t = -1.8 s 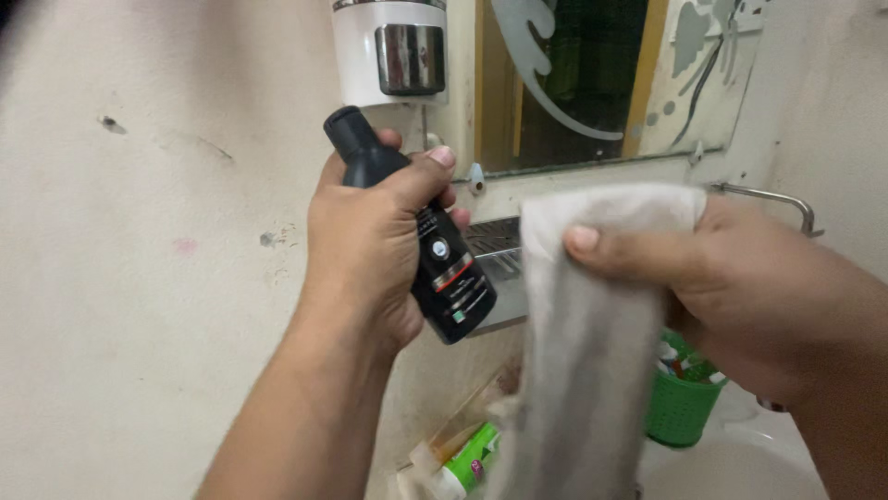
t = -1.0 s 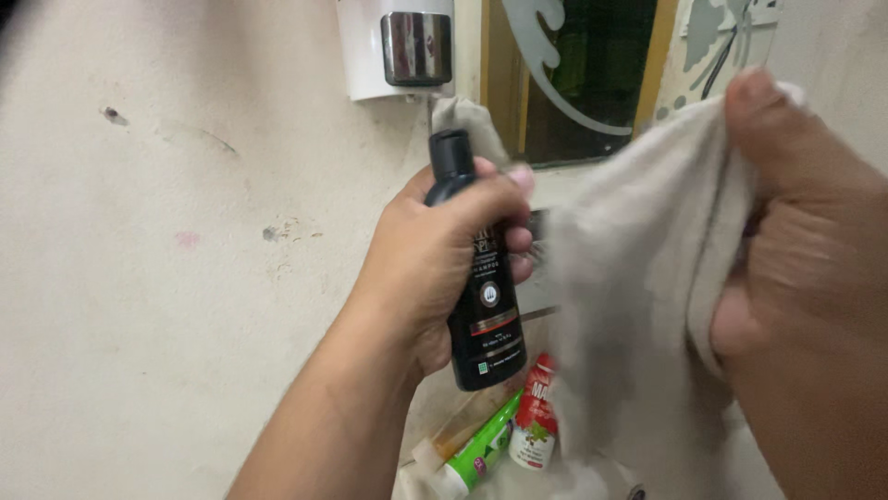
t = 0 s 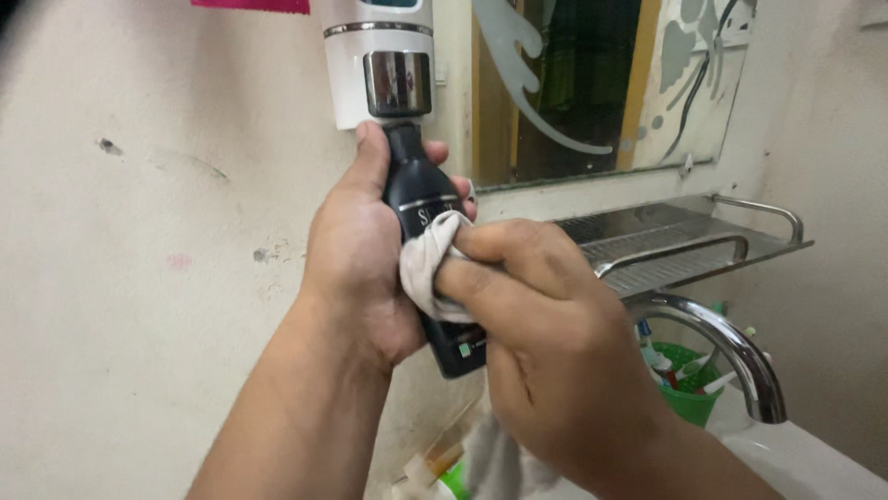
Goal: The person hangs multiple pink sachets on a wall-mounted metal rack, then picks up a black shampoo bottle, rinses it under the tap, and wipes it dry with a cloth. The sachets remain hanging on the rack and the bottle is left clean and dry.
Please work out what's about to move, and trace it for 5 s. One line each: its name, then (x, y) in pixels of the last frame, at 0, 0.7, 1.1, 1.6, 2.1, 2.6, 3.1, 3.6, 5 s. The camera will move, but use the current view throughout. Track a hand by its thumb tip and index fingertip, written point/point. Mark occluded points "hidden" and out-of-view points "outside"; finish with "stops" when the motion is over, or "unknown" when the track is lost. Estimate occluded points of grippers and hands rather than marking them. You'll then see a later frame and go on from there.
black shampoo bottle: (437, 243) (456, 276) (432, 266) (474, 294) (426, 261) (419, 254) (427, 277) (423, 282) (374, 230)
light grey cloth: (447, 285) (491, 406) (422, 293) (432, 209) (441, 324) (459, 364) (464, 359) (482, 374) (381, 297)
left hand: (354, 123)/(437, 151) (380, 137)/(469, 163) (356, 152)/(437, 175) (397, 169)/(478, 186) (348, 171)/(412, 188) (380, 147)/(424, 176) (375, 160)/(444, 183) (366, 185)/(442, 214) (318, 140)/(393, 150)
right hand: (496, 298)/(425, 251) (513, 258)/(449, 239) (463, 323)/(423, 308) (499, 252)/(423, 209) (424, 432)/(444, 321) (475, 360)/(456, 330) (479, 252)/(432, 228) (453, 208)/(402, 204) (422, 313)/(390, 303)

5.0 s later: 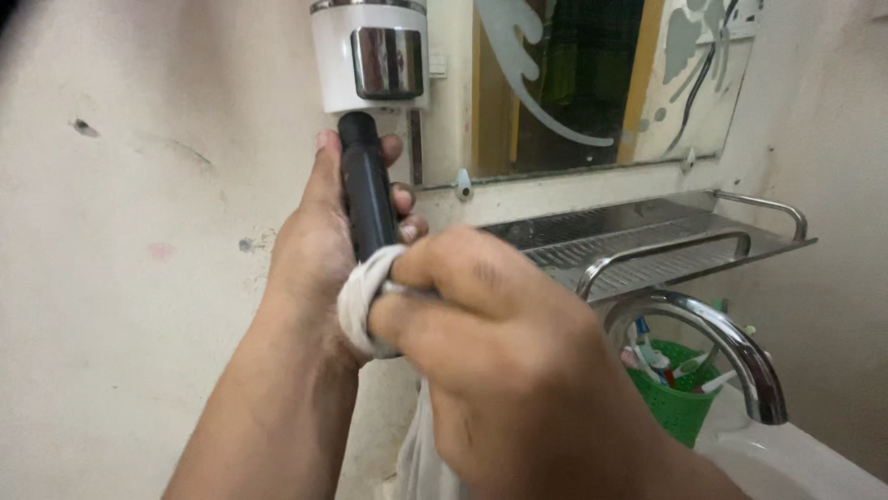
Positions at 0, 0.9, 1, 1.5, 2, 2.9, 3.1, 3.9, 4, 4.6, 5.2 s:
black shampoo bottle: (372, 233) (423, 282) (395, 253) (456, 286) (385, 246) (377, 244) (387, 248) (429, 257) (430, 256) (511, 307) (527, 265)
light grey cloth: (372, 306) (472, 425) (393, 306) (512, 381) (399, 291) (454, 400) (471, 390) (382, 386) (393, 403) (532, 402) (573, 383)
left hand: (316, 143)/(392, 153) (380, 170)/(446, 197) (350, 160)/(424, 183) (441, 152)/(504, 221) (330, 150)/(400, 174) (314, 186)/(422, 188) (336, 196)/(403, 198) (381, 182)/(445, 231) (380, 187)/(447, 231) (475, 213)/(533, 233) (491, 175)/(540, 203)
right hand: (413, 321)/(381, 312) (456, 247)/(421, 250) (417, 310)/(392, 306) (520, 210)/(477, 190) (442, 322)/(403, 279) (428, 342)/(431, 317) (454, 317)/(450, 300) (418, 346)/(384, 308) (440, 351)/(404, 312) (568, 269)/(515, 228) (593, 223)/(541, 200)

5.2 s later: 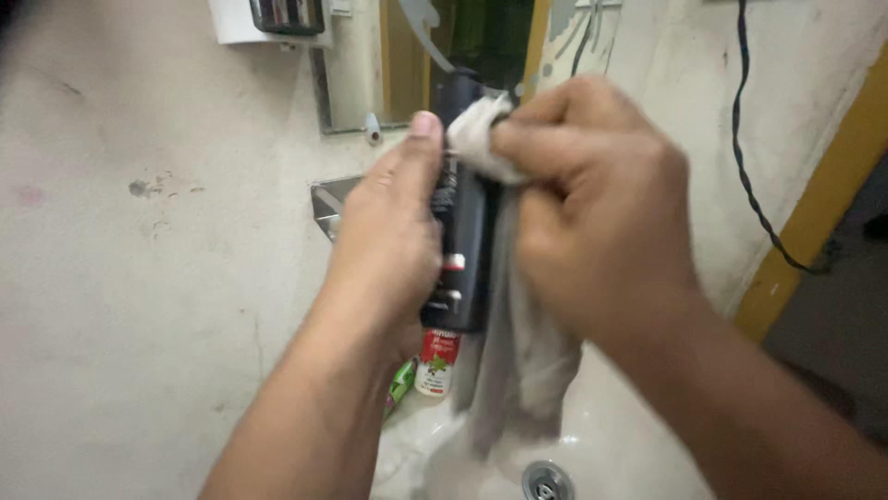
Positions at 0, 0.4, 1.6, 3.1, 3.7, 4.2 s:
black shampoo bottle: (461, 215) (464, 244) (414, 199) (399, 229) (409, 217) (483, 286)
light grey cloth: (516, 319) (483, 367) (409, 298) (416, 180) (445, 297) (551, 290)
left hand: (425, 121)/(471, 153) (427, 140)/(479, 166) (342, 142)/(408, 166) (327, 116)/(428, 155) (338, 112)/(430, 142) (502, 150)/(512, 220)
right hand: (531, 170)/(484, 146) (536, 237)/(491, 198) (420, 341)/(414, 275) (416, 240)/(398, 171) (438, 255)/(412, 186) (474, 90)/(470, 133)

